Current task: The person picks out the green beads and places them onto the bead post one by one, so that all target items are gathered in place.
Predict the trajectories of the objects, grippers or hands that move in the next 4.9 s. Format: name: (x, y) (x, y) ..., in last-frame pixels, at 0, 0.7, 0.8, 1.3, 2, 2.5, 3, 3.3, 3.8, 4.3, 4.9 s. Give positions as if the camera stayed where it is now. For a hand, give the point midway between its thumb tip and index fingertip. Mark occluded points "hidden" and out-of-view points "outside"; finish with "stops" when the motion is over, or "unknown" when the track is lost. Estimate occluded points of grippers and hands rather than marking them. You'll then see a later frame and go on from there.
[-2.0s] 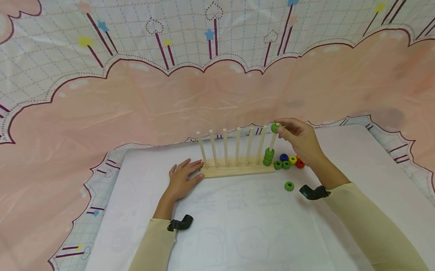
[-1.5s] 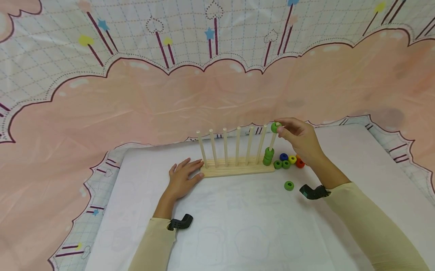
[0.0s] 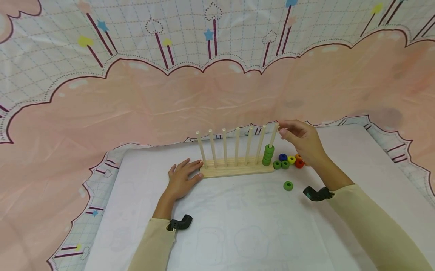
right hand: (274, 127) (280, 140) (281, 142) (280, 152) (282, 172) (282, 179) (282, 183) stops

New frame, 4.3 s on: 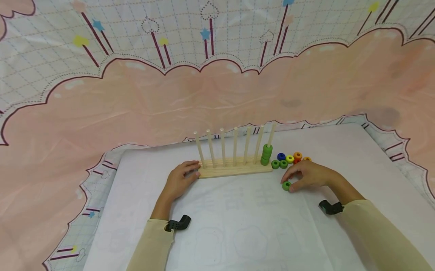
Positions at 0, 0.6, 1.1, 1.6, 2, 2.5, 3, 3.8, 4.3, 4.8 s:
green wooden bead: (286, 185) (286, 185) (285, 179) (284, 173) (286, 165) (286, 159) (286, 150) (285, 135) (283, 124) (276, 121)
right hand: (281, 186) (281, 185) (279, 179) (279, 174) (281, 167) (281, 158) (281, 150) (279, 134) (276, 123) (269, 119)

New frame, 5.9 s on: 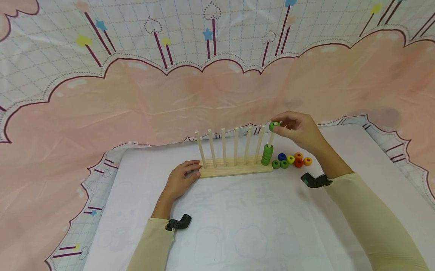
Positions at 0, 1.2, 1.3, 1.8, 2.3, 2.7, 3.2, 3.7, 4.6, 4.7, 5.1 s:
green wooden bead: (274, 126) (270, 144) stops
right hand: (267, 124) (268, 126) (268, 126) (271, 130) (273, 138) (275, 144) (278, 150) (279, 155) (279, 164) stops

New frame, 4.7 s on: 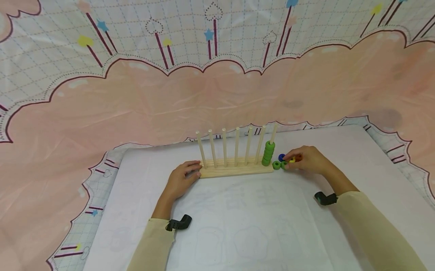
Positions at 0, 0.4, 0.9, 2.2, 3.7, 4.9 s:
green wooden bead: (285, 164) (285, 166) (285, 166) (285, 167) (285, 158) (285, 145)
right hand: (279, 164) (279, 165) (279, 168) (279, 169) (279, 161) (279, 146)

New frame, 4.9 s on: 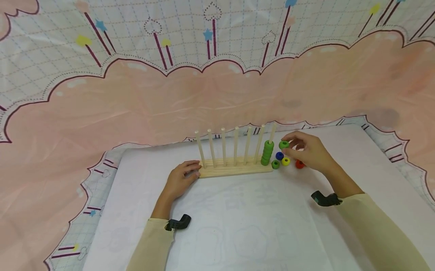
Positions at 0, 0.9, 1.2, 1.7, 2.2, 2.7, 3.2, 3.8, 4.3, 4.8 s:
green wooden bead: (284, 145) (284, 137) (285, 136) (286, 130) (284, 124) (280, 121) (277, 121) (275, 124) stops
right hand: (278, 145) (277, 137) (277, 136) (279, 129) (277, 124) (273, 120) (270, 121) (268, 123) stops

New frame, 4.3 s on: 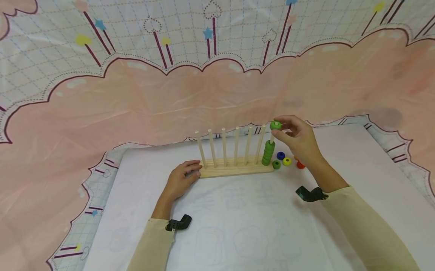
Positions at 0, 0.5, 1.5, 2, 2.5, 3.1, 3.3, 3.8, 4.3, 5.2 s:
green wooden bead: (276, 126) (276, 125) (276, 126) (272, 139) stops
right hand: (268, 125) (268, 125) (269, 124) (269, 125) (271, 135) (272, 146) (273, 148) (273, 154) (272, 161) (271, 166)

